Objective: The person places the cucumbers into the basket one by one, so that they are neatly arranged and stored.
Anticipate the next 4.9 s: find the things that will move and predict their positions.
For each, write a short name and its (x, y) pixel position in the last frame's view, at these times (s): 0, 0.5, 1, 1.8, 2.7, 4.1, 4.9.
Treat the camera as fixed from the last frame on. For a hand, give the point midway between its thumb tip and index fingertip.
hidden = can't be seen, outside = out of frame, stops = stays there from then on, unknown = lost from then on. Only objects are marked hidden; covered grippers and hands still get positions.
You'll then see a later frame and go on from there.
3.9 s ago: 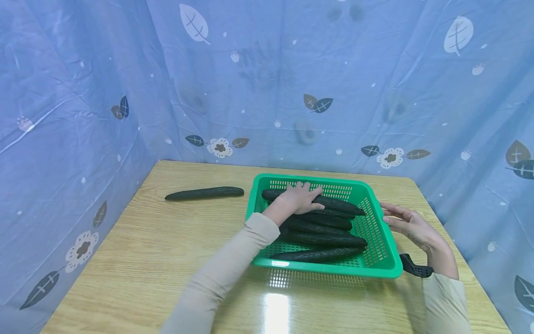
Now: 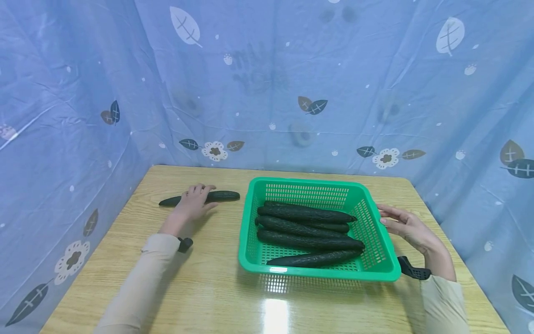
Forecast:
dark green cucumber: (199, 197) (200, 197) (200, 197) (198, 193) (198, 182) (239, 185) (268, 187)
left hand: (217, 195) (212, 196) (212, 197) (211, 193) (213, 180) (256, 184) (286, 186)

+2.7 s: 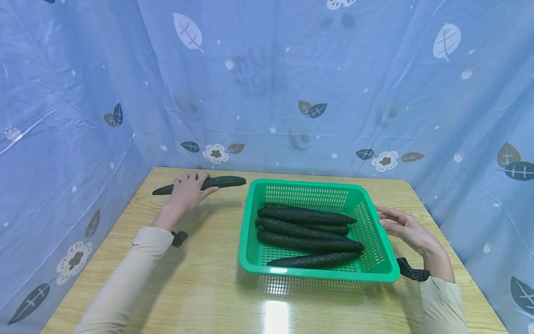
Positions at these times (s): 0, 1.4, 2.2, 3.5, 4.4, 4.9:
dark green cucumber: (199, 184) (239, 186) (269, 188) (306, 216) (305, 225) (304, 229)
left hand: (214, 182) (256, 185) (286, 188) (324, 214) (323, 226) (317, 231)

